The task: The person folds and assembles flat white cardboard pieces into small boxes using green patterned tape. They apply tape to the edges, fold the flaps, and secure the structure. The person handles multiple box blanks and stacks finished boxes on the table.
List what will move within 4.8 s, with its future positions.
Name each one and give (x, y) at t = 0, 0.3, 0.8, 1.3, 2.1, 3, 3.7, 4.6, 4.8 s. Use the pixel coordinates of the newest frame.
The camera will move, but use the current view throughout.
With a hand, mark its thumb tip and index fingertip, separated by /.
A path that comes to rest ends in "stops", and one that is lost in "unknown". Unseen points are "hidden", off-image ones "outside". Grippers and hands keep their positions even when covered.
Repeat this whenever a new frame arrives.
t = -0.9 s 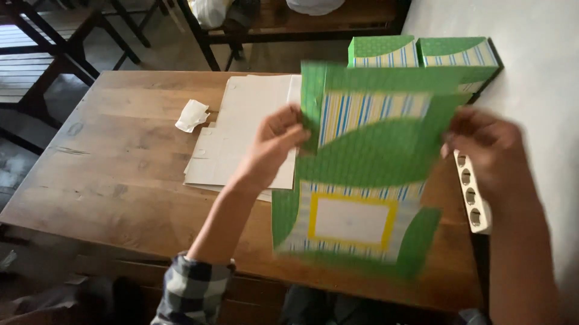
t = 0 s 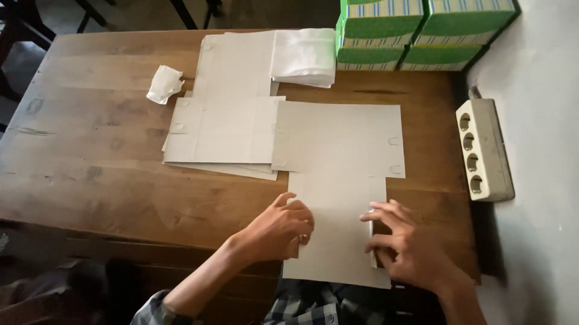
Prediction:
left hand: (297, 239)/(303, 245) (301, 240)/(321, 233) (293, 235)/(303, 227) (335, 230)/(329, 208) (342, 233)/(363, 196) (338, 229)/(358, 188) (358, 206)/(357, 189) stops
right hand: (375, 247)/(368, 253) (368, 246)/(354, 252) (397, 242)/(385, 248) (385, 218)/(386, 198) (380, 201)/(373, 189) (372, 191)/(369, 184) (366, 181)/(380, 185) (364, 200)/(381, 199) (365, 191)/(380, 191)

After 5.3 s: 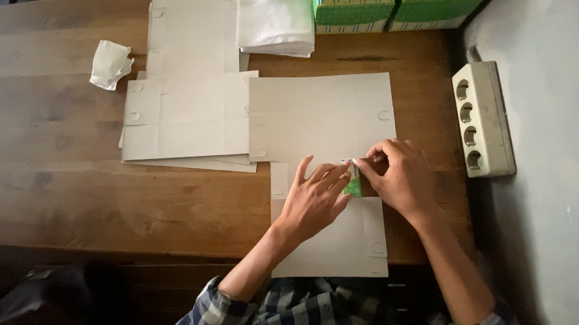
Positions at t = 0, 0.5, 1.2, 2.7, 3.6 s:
left hand: (349, 194)/(349, 177) (349, 194)/(348, 176) (348, 195)/(348, 177) (299, 215)/(265, 182) (303, 221)/(296, 183)
right hand: (354, 161)/(371, 161) (357, 168)/(371, 165) (357, 194)/(371, 188) (306, 211)/(297, 180) (308, 209)/(302, 174)

